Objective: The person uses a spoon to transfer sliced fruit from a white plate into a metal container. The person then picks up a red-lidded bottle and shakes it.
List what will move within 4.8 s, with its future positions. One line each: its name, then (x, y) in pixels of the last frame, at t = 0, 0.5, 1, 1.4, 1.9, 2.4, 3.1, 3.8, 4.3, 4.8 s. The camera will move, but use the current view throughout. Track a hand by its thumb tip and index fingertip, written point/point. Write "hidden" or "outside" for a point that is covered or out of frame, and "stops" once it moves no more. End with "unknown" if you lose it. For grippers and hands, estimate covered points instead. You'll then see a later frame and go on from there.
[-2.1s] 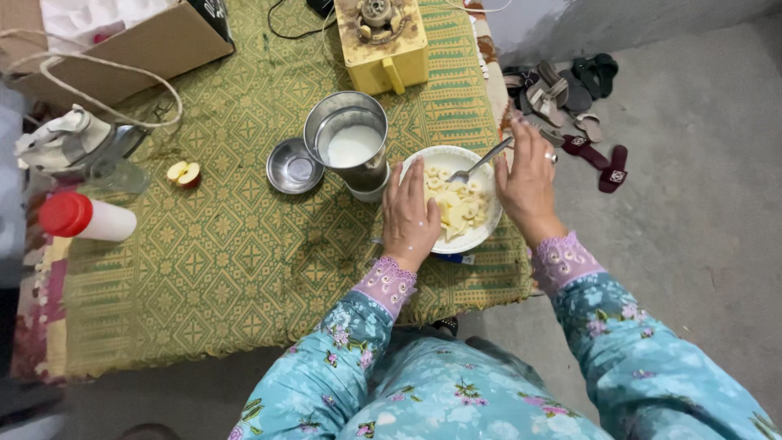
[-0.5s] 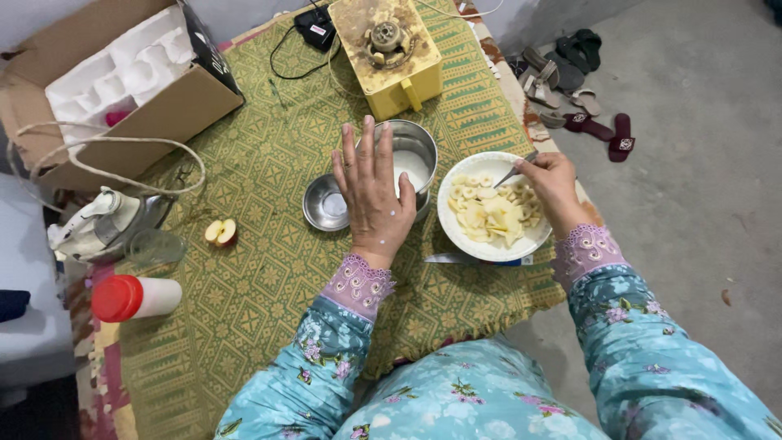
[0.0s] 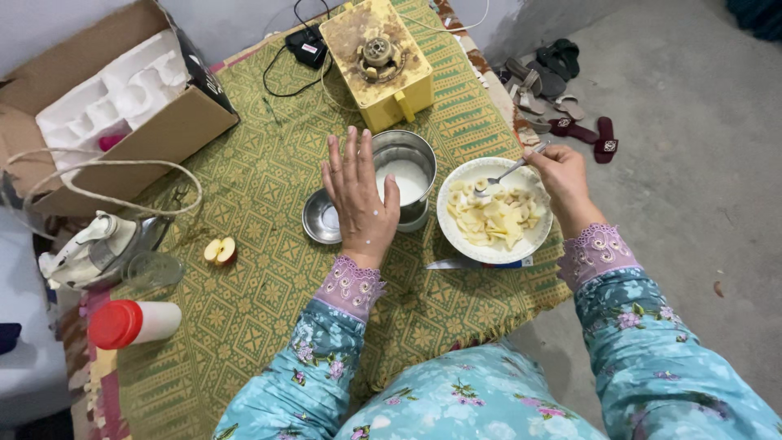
metal spoon: (508, 171) (485, 133) (446, 150) (523, 138) (526, 163) (509, 173) (496, 119) (507, 125) (516, 163) (488, 177)
banana slice: (481, 186) (448, 149) hidden hidden hidden hidden hidden hidden hidden hidden
banana slice: hidden hidden hidden hidden hidden (489, 190) (466, 142) hidden hidden hidden
left hand: (390, 178)/(364, 132) (376, 169)/(355, 133) (381, 171)/(357, 131) (407, 157)/(385, 111) (434, 158)/(418, 103) (405, 159)/(383, 105) (372, 164)/(354, 121) (383, 167)/(362, 121) (439, 211)/(426, 159) (441, 197)/(420, 140)
right hand: (527, 152)/(533, 165) (509, 112)/(512, 126) (447, 154)/(451, 146) (547, 125)/(547, 130) (545, 154)/(548, 156) (527, 161)/(530, 167) (521, 99)/(519, 104) (528, 113)/(526, 111) (530, 152)/(538, 149) (494, 159)/(499, 164)

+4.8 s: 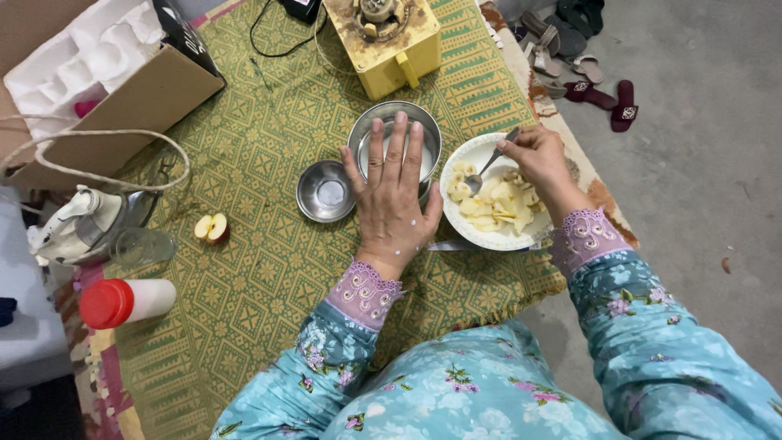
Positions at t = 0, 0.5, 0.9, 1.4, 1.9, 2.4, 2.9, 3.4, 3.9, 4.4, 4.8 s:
metal spoon: (491, 160) (488, 159) (512, 148) (489, 108) (491, 106) (533, 143) (494, 166) (497, 167) (436, 138) (479, 130) (524, 154)
banana slice: (462, 189) (462, 184) (478, 175) (437, 144) hidden hidden hidden hidden hidden hidden hidden
banana slice: hidden hidden hidden (479, 181) (479, 181) (479, 181) (469, 196) (471, 200) (389, 198) hidden hidden
left hand: (437, 185)/(414, 124) (429, 179)/(403, 117) (421, 176)/(394, 117) (414, 175)/(393, 117) (419, 179)/(398, 114) (440, 185)/(424, 121) (429, 197)/(405, 137) (413, 212)/(382, 152) (397, 214)/(358, 157) (408, 217)/(372, 158) (435, 211)/(407, 149)
right hand: (497, 141)/(502, 146) (503, 139)/(504, 151) (529, 129)/(527, 138) (513, 83)/(511, 99) (508, 99)/(506, 96) (553, 131)/(555, 137) (512, 152)/(516, 161) (514, 145)/(513, 151) (449, 132)/(446, 133) (500, 113)/(496, 116) (539, 149)/(540, 145)

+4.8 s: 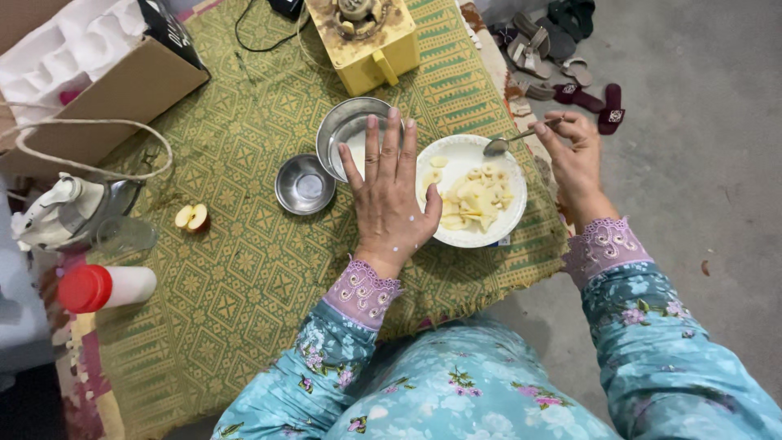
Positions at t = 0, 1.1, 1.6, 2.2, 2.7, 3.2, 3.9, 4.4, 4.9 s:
metal spoon: (520, 134) (500, 149) (494, 114) (403, 114) (518, 114) (552, 138) (514, 150) (540, 146) (504, 149)
clump of banana slices: hidden (464, 168) (452, 138) (372, 164) hidden hidden hidden hidden hidden
left hand: (432, 186)/(407, 119) (433, 186)/(411, 125) (408, 183)/(375, 122) (378, 180)/(335, 117) (421, 178)/(391, 113) (462, 187)/(447, 120) (451, 185)/(429, 118) (438, 185)/(416, 120) (446, 187)/(425, 120)
right hand: (535, 130)/(536, 126) (519, 138)/(518, 143) (516, 97)/(513, 101) (415, 116)/(417, 108) (538, 103)/(542, 102) (563, 131)/(573, 135) (536, 138)/(538, 149) (555, 134)/(564, 138) (524, 138)/(529, 151)

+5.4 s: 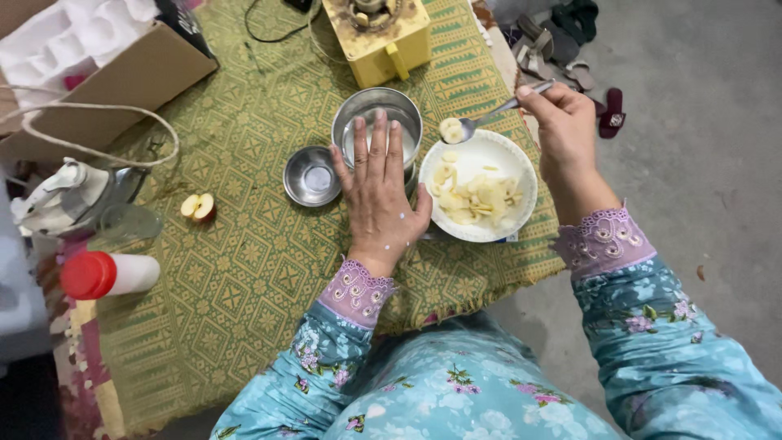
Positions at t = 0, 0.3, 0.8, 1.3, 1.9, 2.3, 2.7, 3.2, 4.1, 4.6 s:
metal spoon: (497, 110) (435, 109) (494, 93) (518, 146) (472, 139) (470, 140) (467, 143) (463, 139) (465, 83) (435, 87)
pair of banana slices: (452, 130) (396, 133) hidden hidden hidden hidden hidden hidden hidden hidden
pale fruit slices: hidden hidden hidden hidden (446, 173) (448, 173) (449, 173) (446, 171) (423, 129) hidden
left hand: (422, 185)/(392, 121) (394, 192)/(353, 129) (417, 189)/(385, 123) (440, 187)/(417, 122) (434, 204)/(426, 155) (479, 233)/(446, 178) (476, 229)/(431, 169) (481, 225)/(436, 165) (469, 190)/(410, 128) (434, 168)/(368, 113)
right hand: (523, 94)/(525, 105) (443, 100)/(450, 110) (513, 83)/(516, 91) (534, 130)/(547, 133) (478, 121)/(483, 132) (476, 124)/(489, 133) (474, 126)/(483, 135) (469, 124)/(481, 136) (485, 51)/(499, 68) (445, 76)/(453, 75)

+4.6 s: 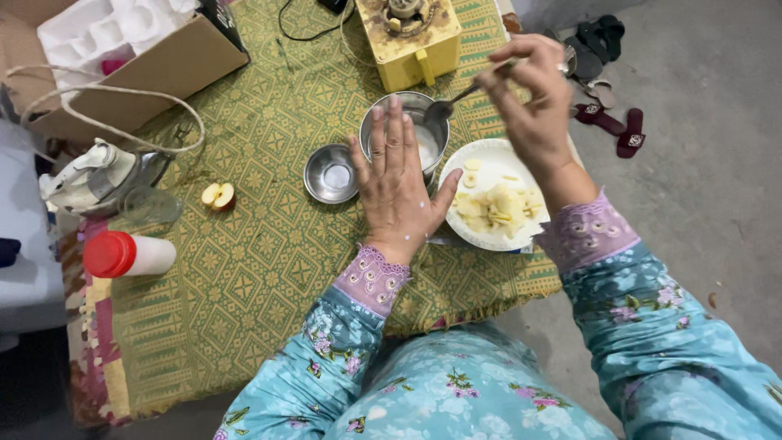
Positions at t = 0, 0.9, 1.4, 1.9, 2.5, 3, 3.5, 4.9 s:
metal spoon: (468, 90) (500, 150) (487, 147) (486, 146) (513, 129) (447, 99) (496, 102) (545, 146)
banana slice: (469, 180) hidden hidden hidden hidden (420, 139) hidden hidden
left hand: (460, 169)/(400, 111) (502, 227)/(464, 170) (503, 228)/(458, 164) (509, 229)/(464, 166) (520, 235)/(484, 170) (406, 183)/(387, 129) (431, 193)/(416, 144) (464, 208)/(460, 166)
right hand: (479, 80)/(487, 80) (512, 128)/(524, 134) (497, 128)/(504, 133) (493, 131)/(495, 133) (525, 108)/(534, 117) (460, 84)/(463, 86) (516, 80)/(516, 83) (557, 138)/(565, 139)

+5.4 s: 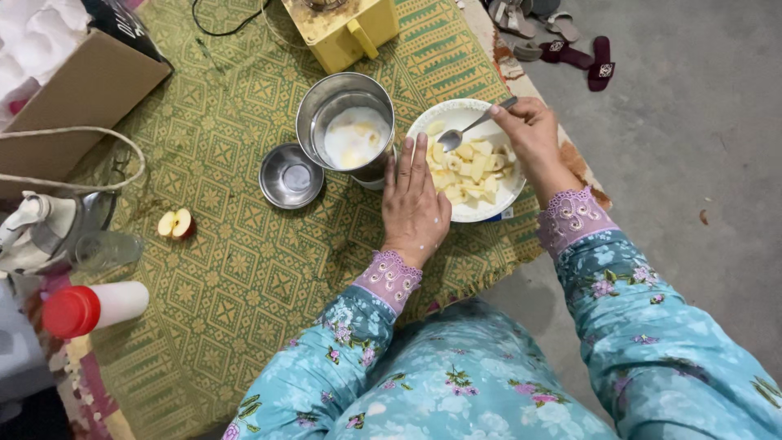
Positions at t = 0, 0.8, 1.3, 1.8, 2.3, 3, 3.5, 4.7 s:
metal spoon: (477, 122) (461, 126) (464, 119) (447, 124) (461, 110) (389, 80) (434, 66) (466, 131)
pale yellow fruit pieces: hidden (433, 152) (435, 141) (425, 146) (434, 135) (357, 108) hidden hidden
left hand: (441, 192)/(420, 149) (443, 193)/(412, 150) (441, 192)/(406, 149) (440, 186)/(403, 145) (448, 188)/(410, 135) (354, 167)/(315, 113) (382, 171)/(350, 115) (429, 214)/(418, 180)
right hand: (495, 111)/(506, 124) (472, 113)/(479, 120) (477, 104)/(481, 115) (455, 108)/(462, 117) (475, 97)/(483, 105) (397, 70)/(406, 75) (456, 48)/(465, 59) (480, 125)/(483, 125)

